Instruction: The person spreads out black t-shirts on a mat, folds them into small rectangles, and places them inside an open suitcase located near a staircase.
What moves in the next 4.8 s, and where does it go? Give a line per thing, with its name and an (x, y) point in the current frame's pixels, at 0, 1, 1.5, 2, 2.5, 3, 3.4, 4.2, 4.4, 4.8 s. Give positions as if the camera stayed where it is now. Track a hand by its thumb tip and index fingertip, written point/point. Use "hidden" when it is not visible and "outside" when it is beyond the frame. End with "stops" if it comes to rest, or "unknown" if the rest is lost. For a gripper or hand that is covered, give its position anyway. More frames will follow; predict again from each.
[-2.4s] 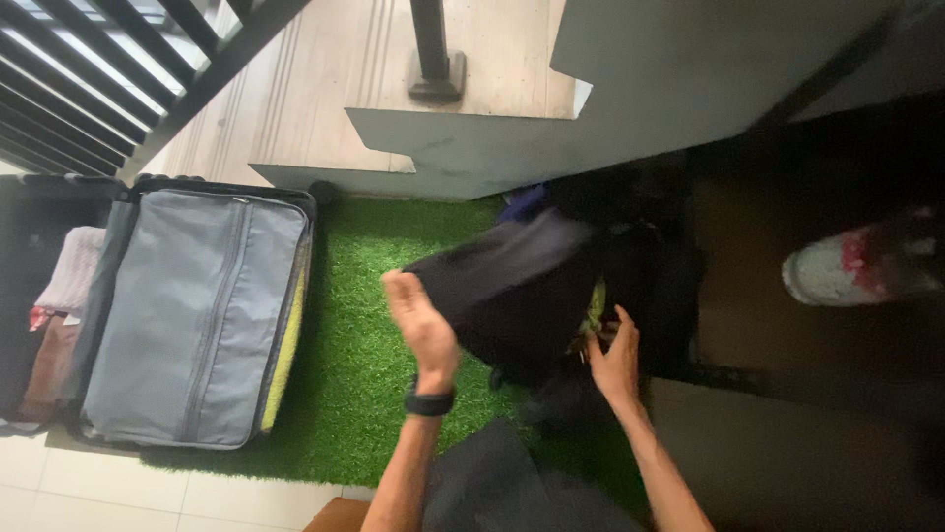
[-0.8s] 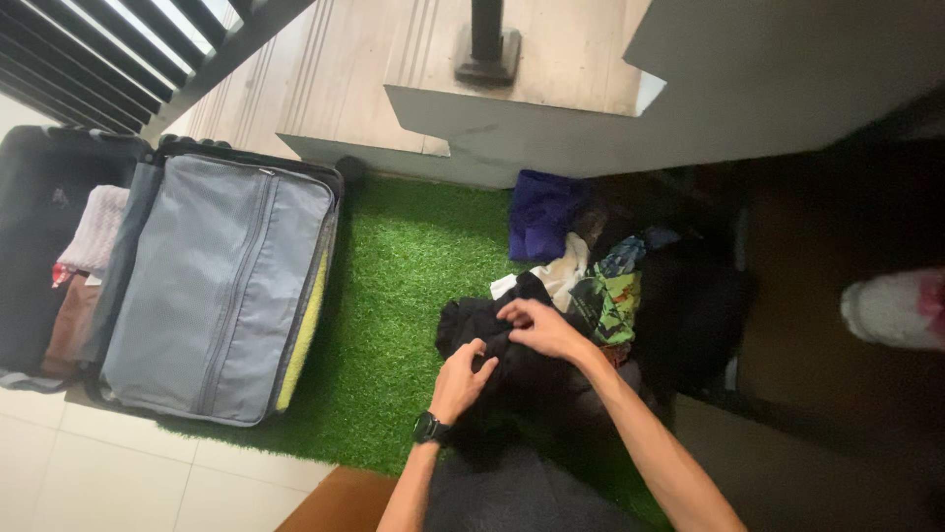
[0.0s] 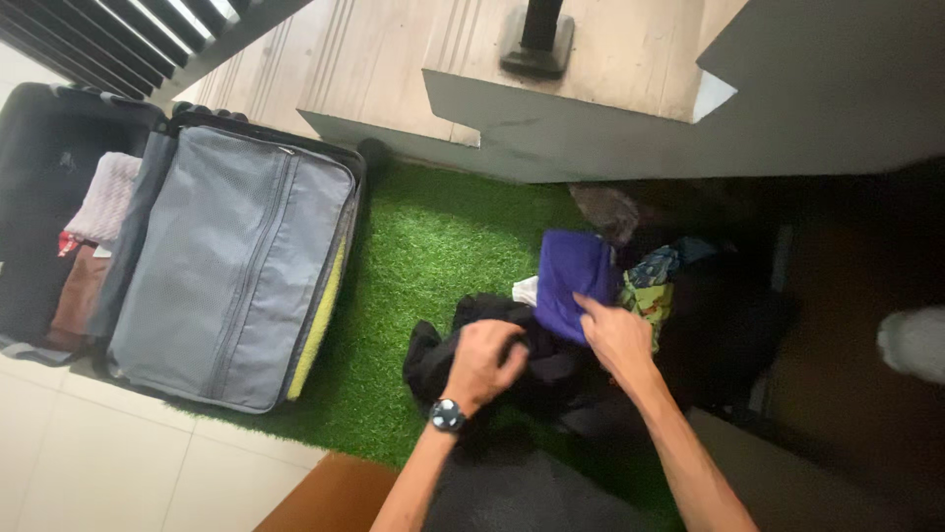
black long-sleeve shirt with white lettering: (495, 352) (486, 395) (441, 433) (396, 444) (351, 460) (334, 426) (359, 428) (336, 413) (289, 388) (224, 417)
purple garment: (576, 281) (599, 372) stops
left hand: (521, 351)/(515, 328) (477, 408)/(481, 386) (404, 448)/(404, 411) (356, 448)/(358, 433) (358, 462)/(331, 416) (238, 373)/(239, 358) (289, 390)/(267, 379) (259, 372)/(257, 353) (156, 366)/(160, 356) outside
right hand: (588, 316)/(578, 298) (524, 420)/(525, 373) (484, 459)/(496, 431) (434, 439)/(427, 412) (375, 447)/(382, 438) (411, 381)/(417, 376) (446, 342)/(463, 354) (376, 393)/(370, 343) (394, 329)/(390, 302) (426, 364)/(424, 329)

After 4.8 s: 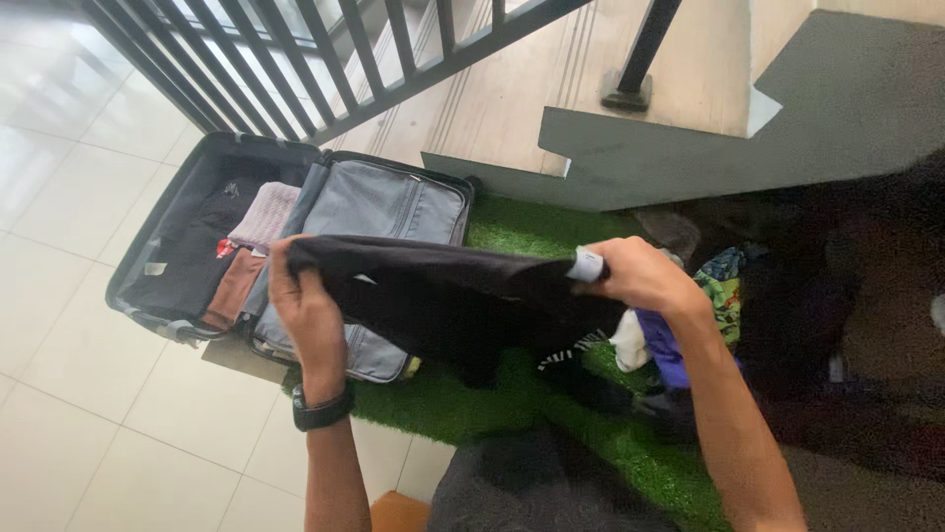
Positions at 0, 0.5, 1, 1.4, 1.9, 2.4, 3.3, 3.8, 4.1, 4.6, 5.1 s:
black long-sleeve shirt with white lettering: (450, 303) (450, 339) (518, 337) (551, 326) (553, 394) (555, 316) (526, 344) (529, 388) (517, 413) (579, 362) (585, 308)
left hand: (310, 248)/(318, 245) (299, 313)/(303, 334) (313, 257)/(307, 250) (455, 227)/(447, 224) (457, 333)/(463, 339) (523, 269)/(522, 265) (531, 359)/(517, 346) (519, 434)/(509, 408) (417, 449)/(414, 432) (409, 282)/(395, 269) (536, 333)/(523, 323)
right hand: (584, 289)/(578, 267) (598, 316)/(601, 291) (664, 283)/(630, 254) (636, 252)/(637, 245) (630, 391)/(612, 381) (623, 276)/(637, 255) (576, 342)/(570, 338) (565, 335)/(549, 326) (607, 320)/(604, 328) (725, 286)/(697, 253) (622, 364)/(627, 348)

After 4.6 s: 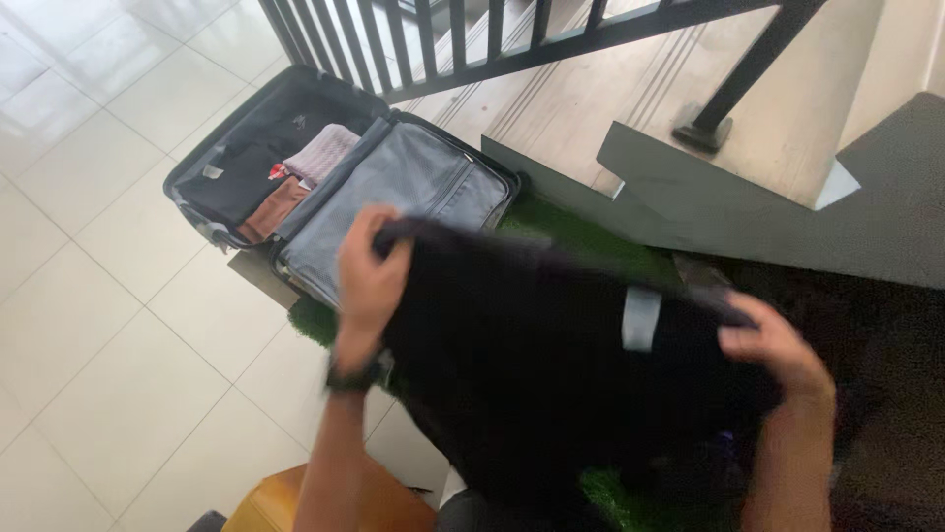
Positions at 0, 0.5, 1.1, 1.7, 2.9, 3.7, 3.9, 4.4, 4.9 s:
black long-sleeve shirt with white lettering: (546, 362) (577, 324) (555, 323) (549, 335) (503, 253) (536, 339) (519, 330) (513, 339) (508, 333)
left hand: (406, 231)/(396, 215) (522, 332)/(513, 321) (462, 373)/(458, 374) (403, 407)/(376, 393) (367, 112)/(350, 99) (402, 378)/(401, 383) (362, 370)/(358, 375) (511, 452)/(505, 435) (504, 450)/(501, 444)
right hand: (716, 337)/(700, 300) (594, 388)/(604, 374) (498, 421)/(498, 411) (483, 370)/(482, 365) (432, 158)/(431, 157) (478, 423)/(480, 413) (441, 429)/(444, 424) (560, 427)/(548, 409) (591, 441)/(594, 446)

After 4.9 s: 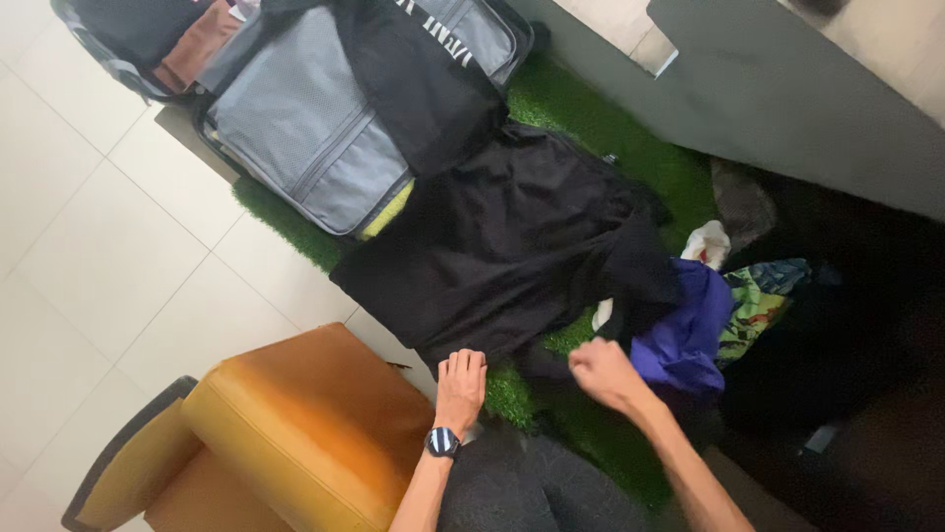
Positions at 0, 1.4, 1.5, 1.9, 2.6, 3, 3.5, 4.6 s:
black long-sleeve shirt with white lettering: (502, 244) (524, 256) (531, 254) (532, 248) (522, 250) (536, 246) (531, 232) (537, 257)
left hand: (485, 369)/(482, 363) (523, 362)/(522, 357) (553, 346)/(555, 340) (686, 314)/(665, 298) (584, 209)/(581, 204) (519, 173)/(508, 135) (669, 319)/(669, 296) (678, 328)/(675, 305)
right hand: (579, 368)/(581, 372) (699, 355)/(740, 335) (710, 300)/(734, 301) (681, 232)/(692, 228) (629, 196)/(651, 182) (632, 170)/(646, 162) (689, 323)/(729, 315) (725, 355)/(731, 364)

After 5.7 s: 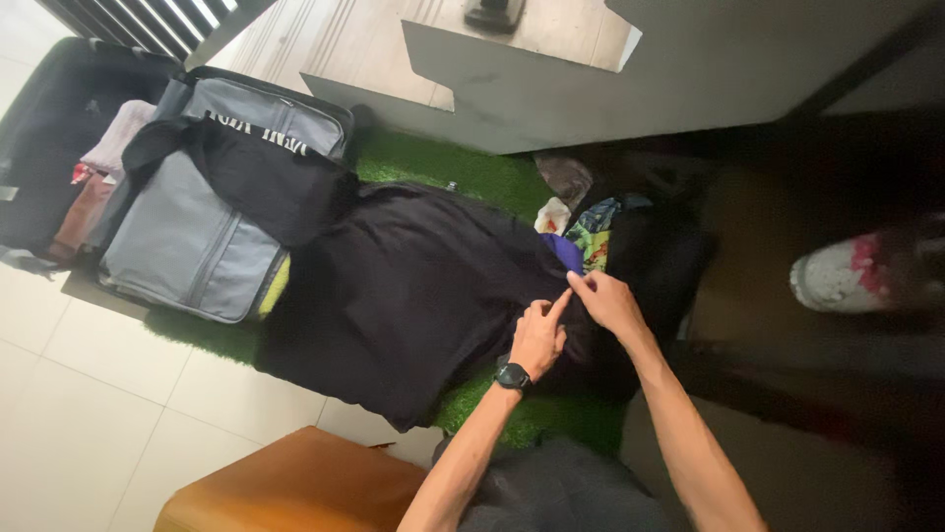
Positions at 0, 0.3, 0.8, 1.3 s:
left hand: (560, 329)/(565, 291) (563, 341)/(565, 308) (560, 354)/(568, 316) (559, 369)/(572, 327)
right hand: (573, 277)/(584, 286) (584, 278)/(591, 283) (590, 297)/(610, 300) (595, 329)/(620, 316)

